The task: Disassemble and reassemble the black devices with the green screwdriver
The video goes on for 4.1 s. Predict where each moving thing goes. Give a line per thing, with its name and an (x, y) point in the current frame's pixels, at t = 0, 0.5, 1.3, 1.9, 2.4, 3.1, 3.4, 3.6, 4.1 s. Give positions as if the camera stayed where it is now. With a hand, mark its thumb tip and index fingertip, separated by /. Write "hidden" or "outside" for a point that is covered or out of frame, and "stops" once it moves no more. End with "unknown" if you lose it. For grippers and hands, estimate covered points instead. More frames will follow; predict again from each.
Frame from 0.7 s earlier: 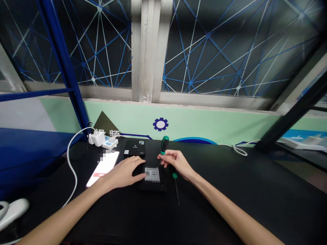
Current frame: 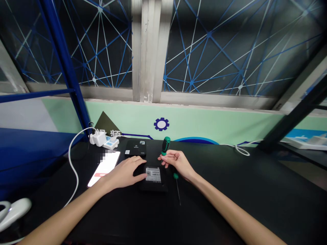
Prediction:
green and black screwdriver: (165, 150) (170, 148) (175, 158) (171, 160) (173, 158) (176, 157) stops
black device with large white label: (154, 178) (154, 178) (154, 178) (154, 178) (154, 179) (150, 191) (149, 187) (149, 186) (151, 184)
left hand: (146, 174)/(148, 162) (147, 174)/(148, 162) (146, 176)/(148, 162) (147, 177)/(151, 163) (147, 178)/(150, 163) (142, 175)/(131, 179) (142, 171)/(131, 183) (144, 169)/(130, 184) (145, 168)/(132, 185)
right hand: (161, 157)/(162, 159) (164, 154)/(165, 156) (166, 152)/(166, 160) (161, 158)/(161, 161) (165, 154)/(165, 158) (168, 151)/(169, 158) (170, 150)/(172, 159) stops

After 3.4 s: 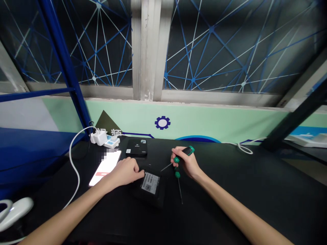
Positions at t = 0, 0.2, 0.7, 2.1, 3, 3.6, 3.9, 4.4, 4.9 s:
green and black screwdriver: (180, 157) (180, 157) (180, 157) (177, 156) (166, 152) stops
black device with large white label: (150, 186) (151, 185) (153, 183) stops
right hand: (171, 148)/(174, 158) (171, 149)/(174, 159) (170, 149)/(174, 159) (165, 151)/(171, 155) (162, 157)/(162, 154) stops

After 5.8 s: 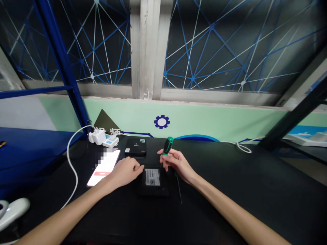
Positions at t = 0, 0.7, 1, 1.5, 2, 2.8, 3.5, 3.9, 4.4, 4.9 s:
green and black screwdriver: (166, 150) (164, 152) (165, 151) (165, 151) (165, 150) (166, 151) (165, 151) (166, 151) (172, 148) (176, 154)
right hand: (162, 156)/(158, 153) (159, 161)/(158, 161) (159, 159)/(158, 160) (159, 158)/(165, 161) (160, 159)/(159, 161) (161, 158)/(162, 158) (161, 159)/(160, 160) (162, 158)/(160, 159) (165, 154)/(164, 155) (173, 145)/(167, 154)

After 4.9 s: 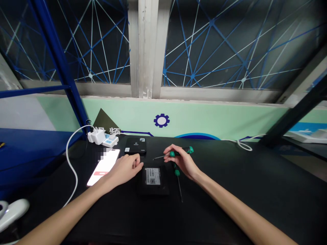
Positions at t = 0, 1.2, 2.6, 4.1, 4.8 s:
green and black screwdriver: (176, 153) (175, 152) (179, 157) (168, 152) (167, 152)
left hand: (143, 163)/(136, 167) (147, 166)/(150, 162) (144, 170)/(145, 163) (145, 168)/(144, 164) (145, 166)/(144, 164)
right hand: (173, 144)/(167, 153) (170, 146)/(170, 152) (169, 149)/(174, 156) (163, 160)/(164, 155) (163, 158)/(162, 155)

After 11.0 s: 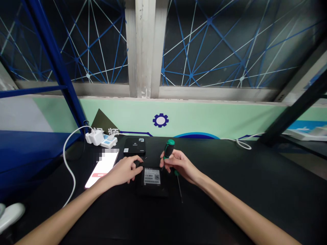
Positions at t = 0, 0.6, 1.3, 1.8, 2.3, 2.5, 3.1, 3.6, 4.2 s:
green and black screwdriver: (167, 153) (167, 152) (169, 149) (174, 147) (169, 151) (169, 151) (174, 155) (169, 164) (169, 172)
black device with large white label: (152, 180) (152, 180) (152, 180) (152, 180) (152, 180) (152, 180) (152, 180) (147, 186) (147, 183)
left hand: (143, 168)/(144, 164) (144, 168)/(143, 164) (143, 167)/(144, 164) (143, 167)/(144, 164) (144, 167)/(149, 165) (145, 166)/(149, 163) (147, 179)/(138, 166) (145, 173)/(146, 169) (147, 166)/(146, 166)
right hand: (164, 160)/(161, 158) (163, 159)/(161, 158) (167, 154)/(164, 149) (170, 148)/(170, 145) (164, 153)/(164, 150) (164, 152)/(165, 150) (167, 148)/(169, 143) (163, 156)/(165, 149) (162, 156)/(164, 157)

